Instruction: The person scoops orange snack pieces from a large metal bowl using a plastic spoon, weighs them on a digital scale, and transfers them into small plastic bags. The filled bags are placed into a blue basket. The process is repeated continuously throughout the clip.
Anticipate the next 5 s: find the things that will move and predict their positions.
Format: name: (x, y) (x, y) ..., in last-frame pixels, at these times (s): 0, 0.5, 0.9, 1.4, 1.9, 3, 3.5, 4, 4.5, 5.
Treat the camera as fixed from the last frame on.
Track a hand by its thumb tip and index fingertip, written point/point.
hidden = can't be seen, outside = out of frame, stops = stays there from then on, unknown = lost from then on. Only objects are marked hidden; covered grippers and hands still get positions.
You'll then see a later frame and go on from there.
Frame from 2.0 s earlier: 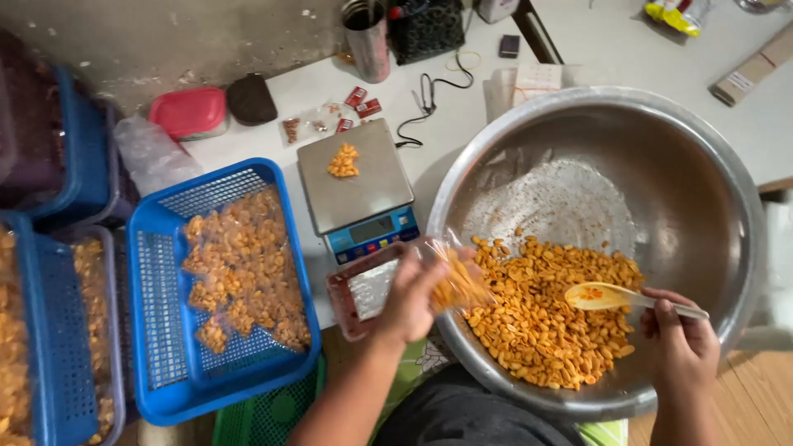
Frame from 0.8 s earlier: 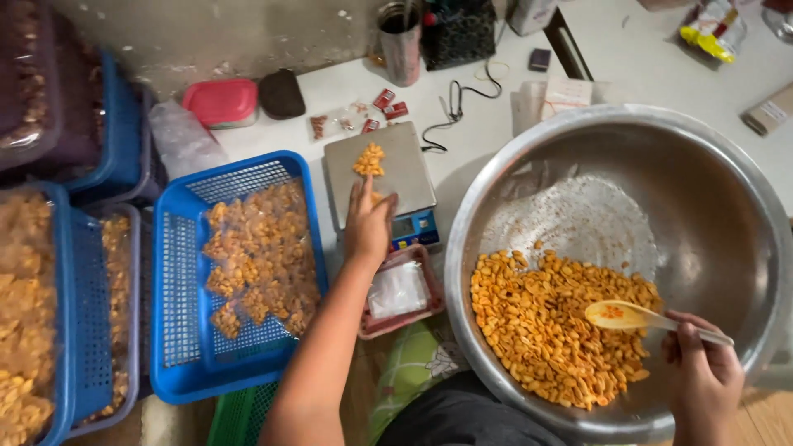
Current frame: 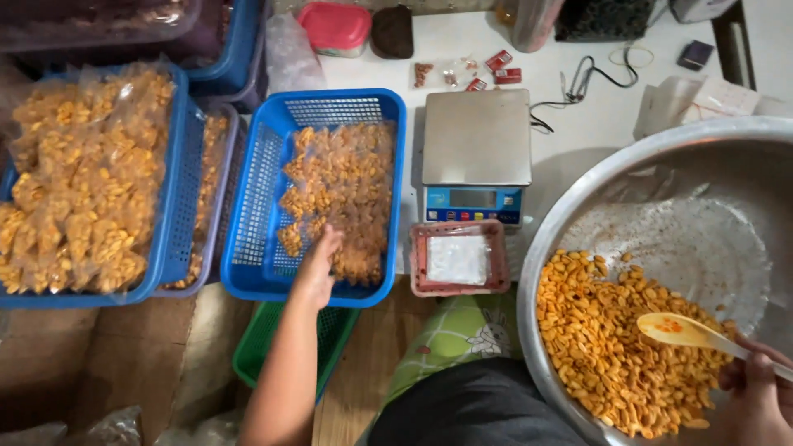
plastic spoon: (700, 336) (618, 296) (637, 349) (723, 328) (740, 362) (673, 335) (670, 320) (725, 307) (786, 352) (758, 346)
small clear snack bag: hidden (461, 257) (469, 253) (614, 334) (599, 275) (470, 161) (470, 161) (470, 161) (470, 161) (488, 181)
small clear snack bag: hidden hidden hidden hidden hidden (454, 257) (576, 267) (619, 316) (530, 156) (479, 135)
left hand: (327, 228)/(347, 232) (440, 278)/(459, 258) (453, 235)/(467, 232) (626, 366)/(626, 341) (583, 275)/(607, 270) (436, 226)/(442, 228) (576, 272)/(599, 267) (629, 348)/(620, 329) (517, 152)/(523, 151) (482, 184)/(480, 181)
right hand: (759, 353)/(743, 340) (646, 317)/(629, 301) (669, 347)/(656, 357) (769, 354)/(750, 337) (774, 379)/(758, 375) (722, 345)/(707, 337) (720, 328)/(704, 317) (790, 335)/(775, 306) outside outside

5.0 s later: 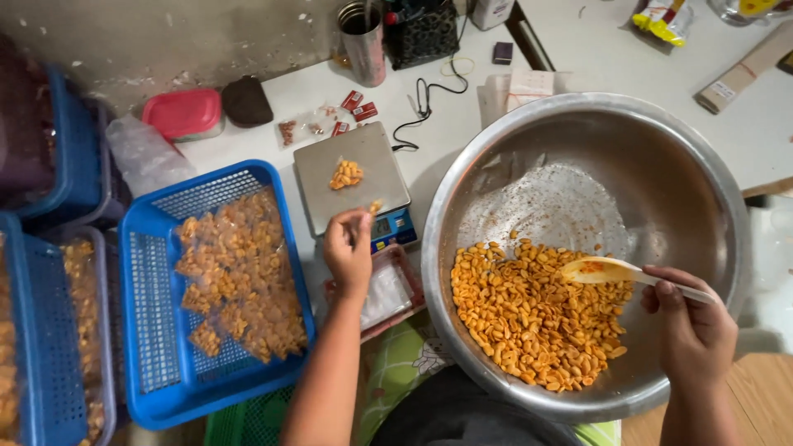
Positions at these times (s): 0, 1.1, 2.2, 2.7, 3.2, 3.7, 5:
plastic spoon: (619, 274) (614, 298) (621, 306) (620, 305) (594, 281) (610, 333) (597, 289)
small clear snack bag: (369, 213) (355, 215) (347, 193) (346, 188) (230, 322) hidden hidden
small clear snack bag: (346, 175) (346, 175) (503, 319) (359, 205) (229, 331) hidden hidden
small clear snack bag: hidden hidden hidden hidden hidden (383, 291) (534, 300)
left hand: (365, 218)/(363, 215) (368, 214)/(373, 204) (496, 280)/(516, 305) (385, 208)/(367, 190) (219, 326)/(222, 324) (382, 301)/(374, 293) (536, 321)/(535, 290)
right hand: (665, 280)/(650, 271) (655, 304)/(641, 296) (657, 312)/(644, 304) (661, 306)/(648, 300) (633, 273)/(622, 271) (638, 334)/(623, 320) (621, 316)/(600, 300)

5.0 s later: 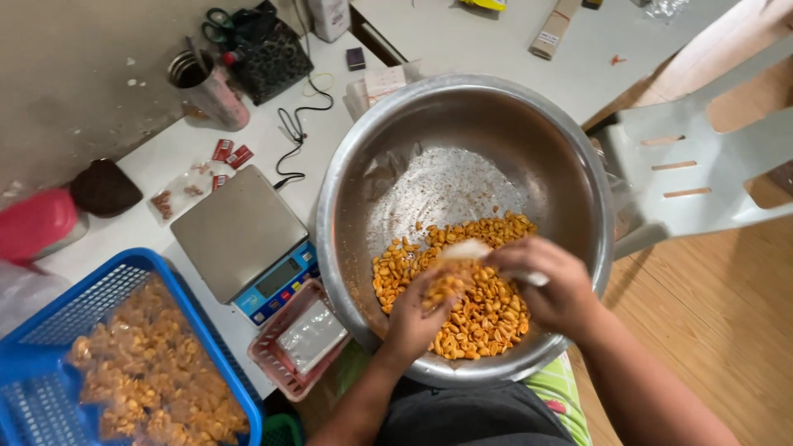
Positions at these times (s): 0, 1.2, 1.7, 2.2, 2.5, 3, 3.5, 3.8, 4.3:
plastic spoon: (486, 258) (471, 259) (458, 231) (462, 230) (502, 224) (516, 240) (518, 245) (529, 254) (501, 281)
small clear snack bag: (446, 285) (236, 255) (236, 255) (236, 255) (236, 255) (257, 279) (384, 306) (424, 319) (234, 262)
small clear snack bag: hidden (316, 325) (402, 305) (418, 288) (274, 235) (200, 242) stops
left hand: (454, 304)/(445, 275) (313, 355)/(302, 326) (417, 303)/(409, 288) (447, 301)/(431, 270) (278, 239)/(283, 235) (260, 276)/(260, 274) (382, 291)/(389, 271) (407, 279)/(437, 291) (276, 238)/(223, 216)
right hand: (513, 274)/(491, 267) (495, 241)/(483, 245) (487, 213)/(476, 218) (489, 211)/(479, 209) (534, 207)/(521, 208) (547, 225)/(534, 225) (547, 231)/(534, 231) (559, 240)/(546, 240) (516, 264)/(506, 268)

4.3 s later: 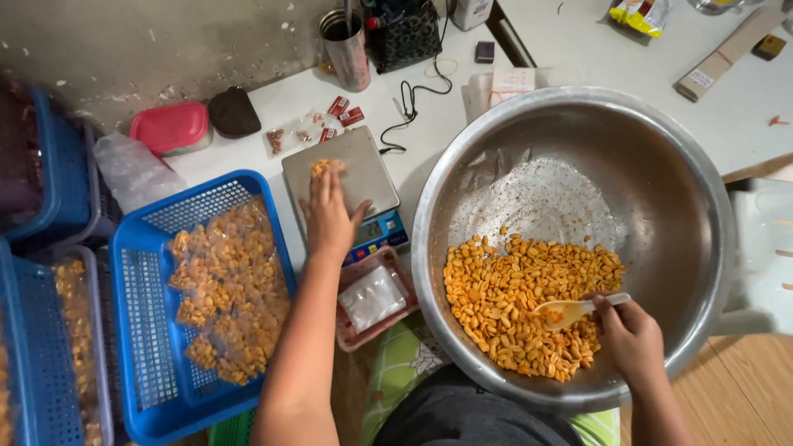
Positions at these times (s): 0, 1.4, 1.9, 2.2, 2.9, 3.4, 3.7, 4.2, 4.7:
plastic spoon: (576, 310) (590, 306) (590, 305) (595, 307) (595, 306) (595, 308) (599, 311) stops
small clear snack bag: (332, 208) (332, 171) (326, 173) (326, 173) (326, 173) (476, 279) (499, 302) (499, 308) (346, 213)
small clear snack bag: (327, 170) (327, 194) (369, 224) (482, 298) (330, 213) (326, 200) stops
left hand: (372, 199)/(332, 165) (341, 179)/(344, 171) (343, 216)/(345, 213) (473, 287)/(480, 286) (366, 205)/(332, 173) (447, 257)/(481, 253) (489, 303)/(495, 273) (469, 277)/(491, 289) (366, 214)/(350, 202)
right hand: (599, 299)/(585, 299) (619, 297)/(605, 295) (620, 296)/(605, 295) (626, 296)/(612, 297) (626, 297)/(612, 295) (626, 300)/(611, 298) (629, 303)/(614, 301) (631, 305)/(616, 305) (634, 300)/(622, 297)

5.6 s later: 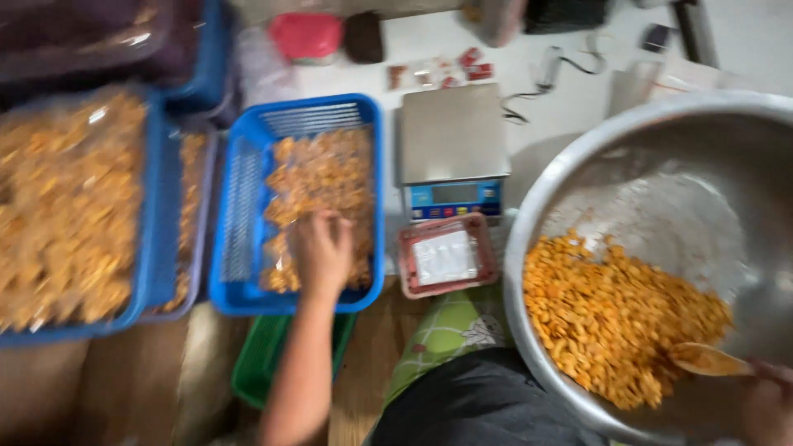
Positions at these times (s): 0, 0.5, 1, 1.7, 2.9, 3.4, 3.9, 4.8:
plastic spoon: (725, 364) (650, 344) (735, 309) (692, 363) (697, 315) (739, 299) (772, 303) (669, 318)
small clear snack bag: hidden (450, 255) (596, 308) (519, 174) (455, 158) (455, 158) (455, 158) (521, 227)
small clear snack bag: hidden hidden hidden hidden (562, 302) (625, 310) (620, 285) (466, 132)
left hand: (345, 222)/(336, 218) (432, 276)/(433, 250) (609, 318)/(613, 314) (510, 165)/(510, 177) (552, 293)/(561, 287) (630, 332)/(639, 309) (608, 267)/(630, 274) (544, 241)/(534, 224)
right hand: (770, 361)/(761, 388) (676, 340)/(666, 348) outside/(780, 305) (695, 371)/(689, 372) (752, 324)/(738, 312) outside/(769, 299) outside (694, 324)/(683, 318)

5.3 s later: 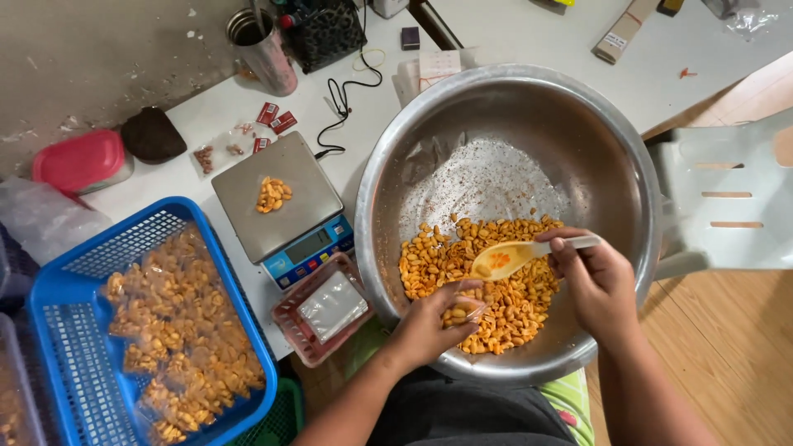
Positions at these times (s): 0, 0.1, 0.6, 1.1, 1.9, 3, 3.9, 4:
plastic spoon: (525, 253) (527, 247) (527, 247) (513, 270) (529, 241) hidden hidden (580, 269)
small clear snack bag: (461, 311) (460, 310) (395, 269) (270, 195) (261, 218) (261, 289) (154, 383) hidden
small clear snack bag: (273, 195) (273, 195) (273, 195) (288, 179) (466, 298) (269, 295) (160, 390) hidden
left hand: (474, 330)/(480, 284) (475, 327)/(478, 281) (386, 276)/(392, 275) (294, 186)/(253, 161) (479, 318)/(481, 273) (237, 291)/(241, 285) (174, 384)/(148, 370) (186, 358)/(159, 342)
right hand: (558, 242)/(541, 240) (561, 238)/(545, 237) (557, 238)/(545, 235) (542, 258)/(529, 257) (568, 233)/(553, 229) unknown

